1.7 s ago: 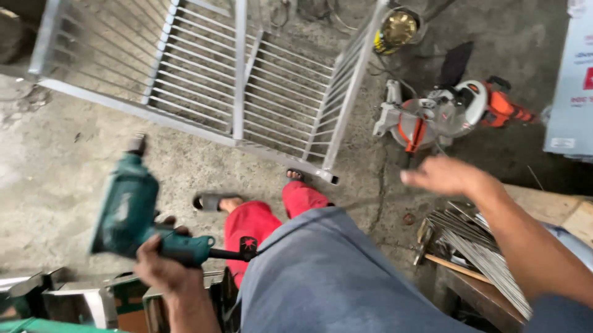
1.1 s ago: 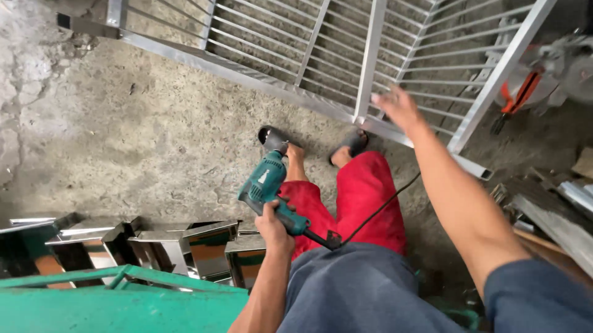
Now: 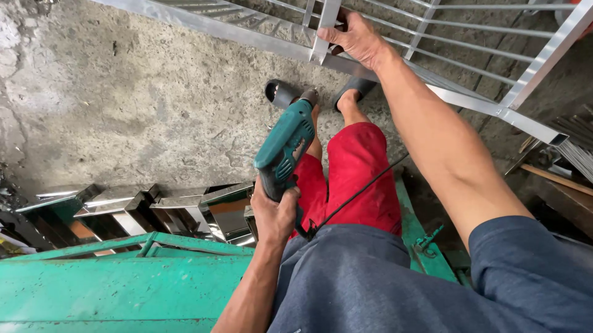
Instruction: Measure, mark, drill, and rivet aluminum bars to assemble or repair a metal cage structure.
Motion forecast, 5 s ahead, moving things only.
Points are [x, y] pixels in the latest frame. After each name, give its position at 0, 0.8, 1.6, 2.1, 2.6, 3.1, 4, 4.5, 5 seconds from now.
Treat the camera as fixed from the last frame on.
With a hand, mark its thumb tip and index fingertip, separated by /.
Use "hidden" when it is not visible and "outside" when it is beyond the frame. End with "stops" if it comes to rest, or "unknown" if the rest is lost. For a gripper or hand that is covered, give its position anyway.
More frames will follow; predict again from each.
teal corded electric drill: [287, 143] [285, 139] [286, 132] [289, 120] [295, 114] [306, 108] [298, 105] [306, 101] [314, 104]
left hand: [293, 188]/[284, 172] [290, 182]/[281, 170] [294, 177]/[279, 170] [295, 166]/[284, 156] [302, 159]/[288, 155] [311, 151]/[269, 113] [322, 136]/[291, 123] [326, 142]/[283, 110] [333, 145]/[289, 112]
right hand: [321, 33]/[319, 19] [321, 38]/[318, 19] [317, 38]/[317, 19] [316, 37]/[317, 25] [315, 37]/[316, 26] [312, 46]/[311, 39] stops

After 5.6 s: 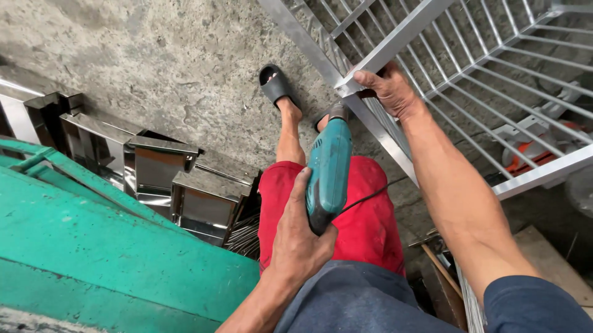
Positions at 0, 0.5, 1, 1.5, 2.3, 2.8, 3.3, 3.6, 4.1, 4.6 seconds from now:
teal corded electric drill: [329, 166] [330, 157] [322, 152] [332, 145] [339, 144] [332, 138] [334, 133] stops
left hand: [328, 224]/[301, 167] [329, 212]/[302, 156] [316, 204]/[294, 148] [329, 194]/[306, 135] [353, 161]/[317, 132] [324, 189]/[307, 126] [327, 185]/[309, 124] stops
right hand: [359, 76]/[355, 70] [357, 78]/[355, 70] [356, 76]/[354, 69] [355, 75]/[353, 67] [297, 242]/[317, 227] [340, 78]/[341, 70] stops

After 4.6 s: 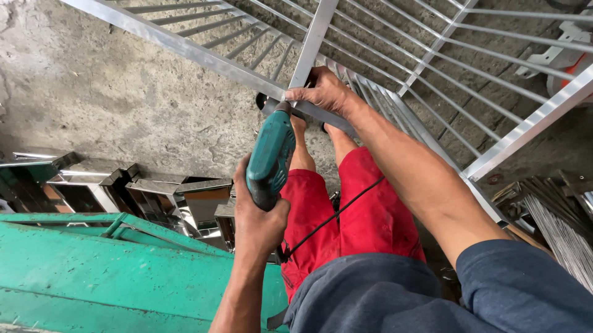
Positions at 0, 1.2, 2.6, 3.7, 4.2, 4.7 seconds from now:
teal corded electric drill: [271, 155] [274, 160] [256, 254] hidden hidden hidden
left hand: [279, 199]/[246, 154] [281, 203]/[249, 158] [268, 295]/[230, 253] [582, 281]/outside [480, 178]/[457, 155] outside
right hand: [290, 97]/[294, 89] [293, 98]/[299, 90] [345, 99]/[355, 81] unknown

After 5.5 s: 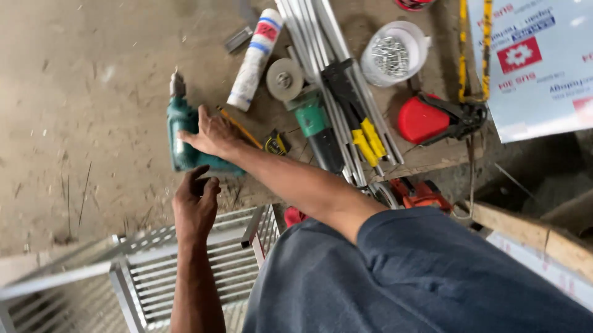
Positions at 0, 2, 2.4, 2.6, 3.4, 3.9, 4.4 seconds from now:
teal corded electric drill: [185, 134] [197, 153] [197, 153] [197, 153] [197, 153] hidden hidden
black rivet gun with yellow handles: [352, 106] outside outside outside outside outside outside
left hand: [213, 179]/[206, 166] outside outside outside outside outside outside
right hand: [179, 135]/[205, 106] [277, 290]/[285, 276] outside outside outside outside outside

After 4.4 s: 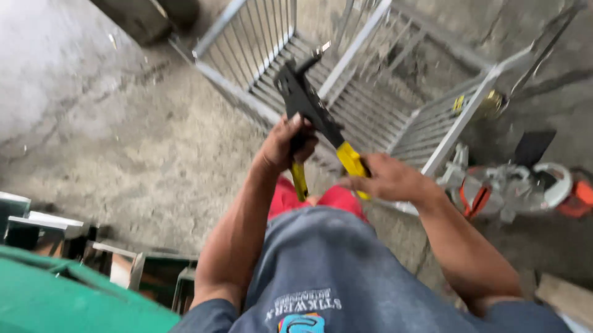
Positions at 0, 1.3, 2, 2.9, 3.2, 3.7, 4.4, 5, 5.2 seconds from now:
black rivet gun with yellow handles: [313, 120] [278, 163] [284, 147] [288, 151] [291, 165] [296, 163] [298, 159] [292, 162] [293, 161]
small silver blind rivet: [326, 45] [295, 136] hidden hidden hidden hidden hidden hidden hidden
left hand: [296, 117]/[322, 113] [284, 158]/[282, 157] [287, 156]/[279, 143] [297, 154]/[285, 162] [302, 161]/[284, 165] [302, 163]/[289, 164] [307, 154]/[295, 161] [302, 154]/[288, 164] [302, 153]/[288, 164]
right hand: [343, 189]/[349, 179] [299, 128]/[305, 127] stops

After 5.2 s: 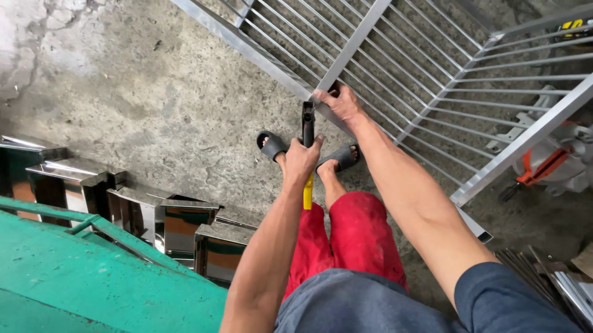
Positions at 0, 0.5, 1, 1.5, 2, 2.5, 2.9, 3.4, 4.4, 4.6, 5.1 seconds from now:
black rivet gun with yellow handles: [308, 145] [305, 141] [304, 146] [310, 148] [307, 146] [305, 143] [308, 146] [263, 176] [336, 210] [501, 243] outside
left hand: [320, 137]/[300, 146] [320, 138]/[308, 146] [319, 145]/[306, 143] [324, 143]/[308, 150] [320, 142]/[306, 149] [319, 139]/[307, 148] [326, 139]/[313, 146] [273, 161]/[275, 177] [335, 193]/[334, 179] [490, 231]/[479, 218] outside
right hand: [315, 93]/[321, 89] [313, 92]/[319, 88] [311, 93]/[319, 87] [315, 97]/[322, 89] [312, 93]/[319, 89] [312, 94]/[319, 89] [313, 95]/[320, 90] [310, 93]/[326, 84] [370, 256]/[356, 243] [514, 331]/[495, 276] outside

